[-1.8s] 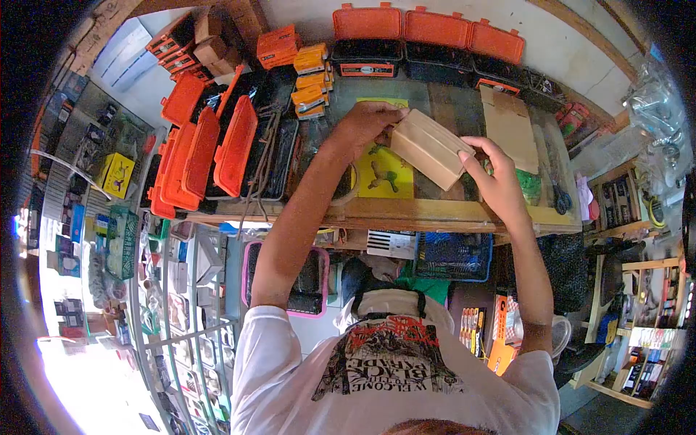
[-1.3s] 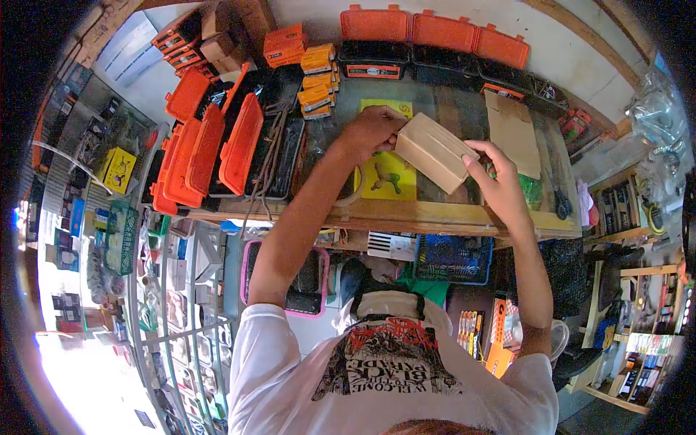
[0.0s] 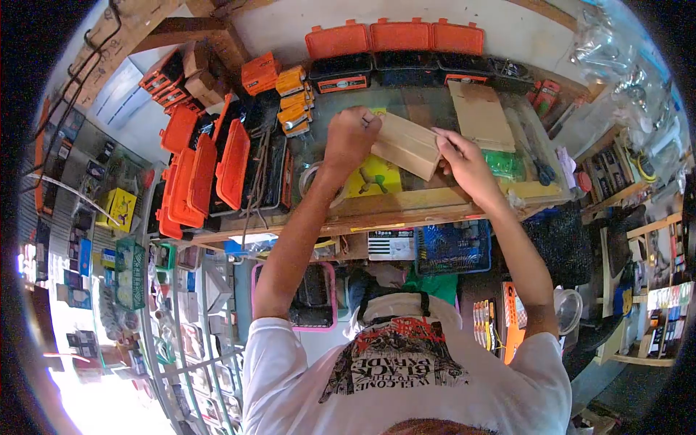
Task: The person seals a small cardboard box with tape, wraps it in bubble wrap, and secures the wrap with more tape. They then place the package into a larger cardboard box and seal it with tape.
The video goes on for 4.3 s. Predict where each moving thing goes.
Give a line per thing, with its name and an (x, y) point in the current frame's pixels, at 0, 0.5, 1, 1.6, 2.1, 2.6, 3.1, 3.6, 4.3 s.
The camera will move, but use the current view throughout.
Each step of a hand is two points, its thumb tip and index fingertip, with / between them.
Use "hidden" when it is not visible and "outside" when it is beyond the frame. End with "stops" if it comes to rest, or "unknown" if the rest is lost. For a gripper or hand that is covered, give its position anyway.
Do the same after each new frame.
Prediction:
black bubble wrap sheet: hidden hidden hidden (533, 245) (542, 249) (543, 270) (497, 298) (497, 312) (365, 139)
left hand: (382, 118)/(369, 124) (385, 121)/(372, 124) (379, 116)/(365, 128) (405, 125)/(394, 116) (398, 177)/(392, 162) (511, 291)/(515, 254) (475, 314)/(470, 294) (367, 329)/(378, 317) (351, 196)/(365, 178)
right hand: (437, 145)/(432, 134) (448, 156)/(444, 150) (450, 165)/(444, 146) (538, 265)/(539, 253) (556, 252)/(553, 240) (523, 308)/(530, 289) (527, 311)/(520, 292) (569, 277)/(572, 240) (390, 69)/(398, 50)

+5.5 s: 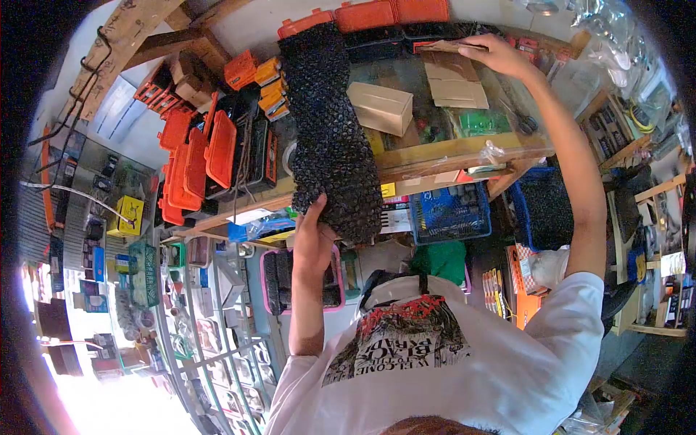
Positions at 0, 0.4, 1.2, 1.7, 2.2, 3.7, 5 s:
small brown cardboard box: (381, 109) (381, 109) (384, 95) (441, 81) (430, 95) (360, 126) (390, 62)
black bubble wrap sheet: (329, 136) (322, 138) (275, 106) (342, 107) (341, 96) (325, 91) (290, 69)
flat cardboard piece: (448, 49) (424, 57) stops
left hand: (322, 203)/(326, 189) (341, 228)/(334, 205) (329, 196)/(286, 160) (380, 123)/(366, 103) (365, 128)/(349, 97) (331, 195)/(341, 179) (345, 206)/(342, 170)
right hand: (460, 56)/(458, 45) (429, 98)/(425, 88) (400, 104)/(395, 79) (462, 88)/(461, 86) (457, 96)/(446, 93) (386, 137)/(366, 110) (426, 63)/(410, 69)

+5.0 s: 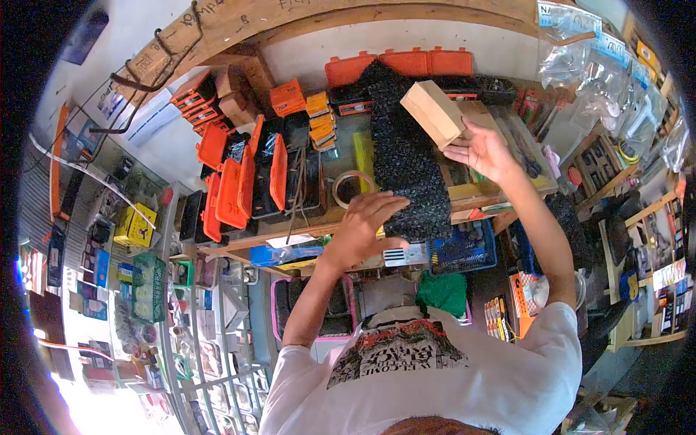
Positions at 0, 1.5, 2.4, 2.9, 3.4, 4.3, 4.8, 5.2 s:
small brown cardboard box: (433, 113) (400, 169) (398, 178) (397, 200) (426, 197) (412, 172) stops
left hand: (407, 232)/(406, 203) (405, 205)/(374, 181) (390, 210)/(375, 189) (389, 224)/(380, 208) (405, 241)/(390, 215) (395, 232)/(410, 211) (393, 233)/(406, 216) (399, 186)/(395, 179)
right hand: (467, 119)/(451, 122) (445, 185)/(413, 176) (431, 203)/(406, 190) (424, 226)/(402, 221) (451, 223)/(430, 214) (436, 186)/(424, 160) (435, 189)/(422, 164) (446, 190)/(421, 163)

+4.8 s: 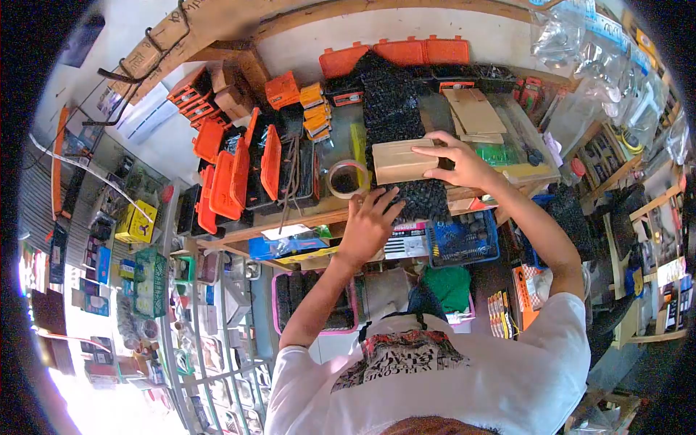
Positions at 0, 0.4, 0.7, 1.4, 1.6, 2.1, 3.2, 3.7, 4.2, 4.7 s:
small brown cardboard box: (406, 161) (406, 155) (408, 149) (406, 144) (395, 143) hidden hidden hidden hidden hidden
black bubble wrap sheet: (395, 128) (395, 126) (399, 125) (402, 124) (401, 118) (393, 122) (399, 143) (390, 137) (403, 154) (404, 159)
left hand: (388, 222)/(400, 204) (392, 173)/(387, 166) (393, 159)/(385, 153) (387, 148)/(369, 153) (386, 146)/(369, 152) (383, 136)/(375, 142) (372, 116)/(368, 129) (376, 117)/(377, 136) (375, 116)/(369, 129) (382, 121)/(384, 138)
right hand: (430, 176)/(416, 151) (442, 177)/(415, 149) (433, 173)/(423, 147) (427, 146)/(429, 138) (412, 170)/(408, 144) (408, 175)/(390, 137) (400, 158)/(397, 142) (401, 177)/(396, 151) (398, 164)/(393, 152) (398, 164)/(397, 154)

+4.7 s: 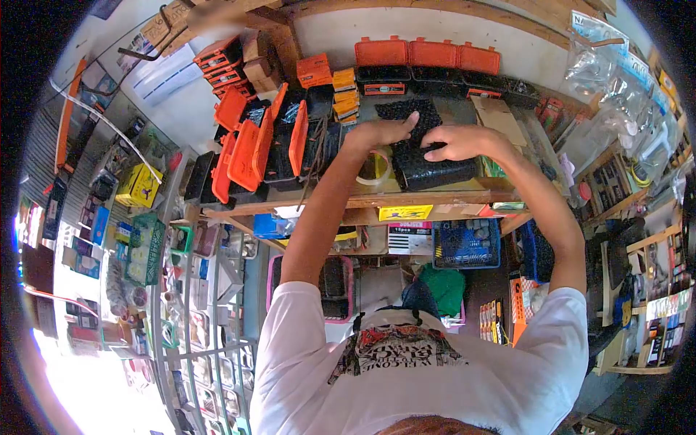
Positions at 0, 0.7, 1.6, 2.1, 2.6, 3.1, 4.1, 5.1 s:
black bubble wrap sheet: (428, 156) (418, 154) (411, 129) (410, 125) (408, 127) (435, 140) (427, 144) (425, 145)
left hand: (412, 115)/(410, 133) (412, 110)/(403, 127) (383, 76)/(383, 94) (387, 101)/(382, 105) (388, 104)/(389, 99) (422, 141)/(421, 127) (413, 159)/(428, 144) (378, 200)/(372, 196)
right hand: (426, 159)/(424, 149) (436, 178)/(431, 151) (428, 140)/(422, 122) (409, 107)/(403, 108) (411, 110)/(406, 109) (430, 159)/(429, 141) (456, 158)/(446, 146) (442, 161)/(440, 134)

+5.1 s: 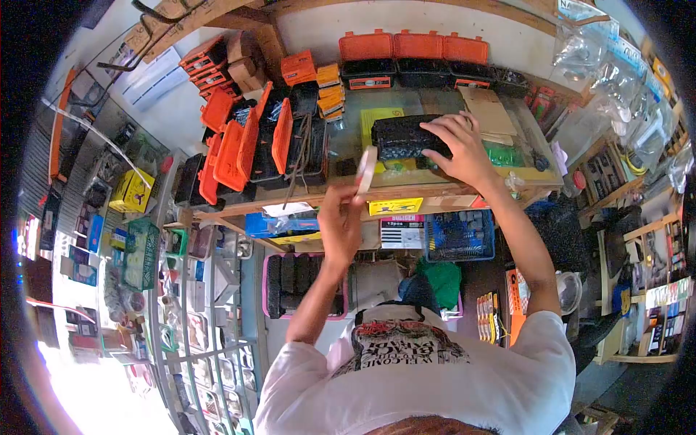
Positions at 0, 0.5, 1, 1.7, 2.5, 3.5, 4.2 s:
roll of clear tape: (365, 172) (361, 218) (296, 250) (289, 242) (322, 289) (367, 293) (402, 302)
left hand: (363, 195)/(357, 190) (347, 245)/(346, 239) (302, 271)/(295, 269) (283, 264)/(289, 257) (317, 302)/(333, 287) (367, 321)/(362, 288) (406, 322)/(398, 307)
right hand: (428, 153)/(424, 125) (414, 156)/(411, 122) (346, 274)/(330, 240) (322, 253)/(301, 222) (347, 285)/(337, 279) (384, 300)/(391, 281) (406, 317)/(430, 297)

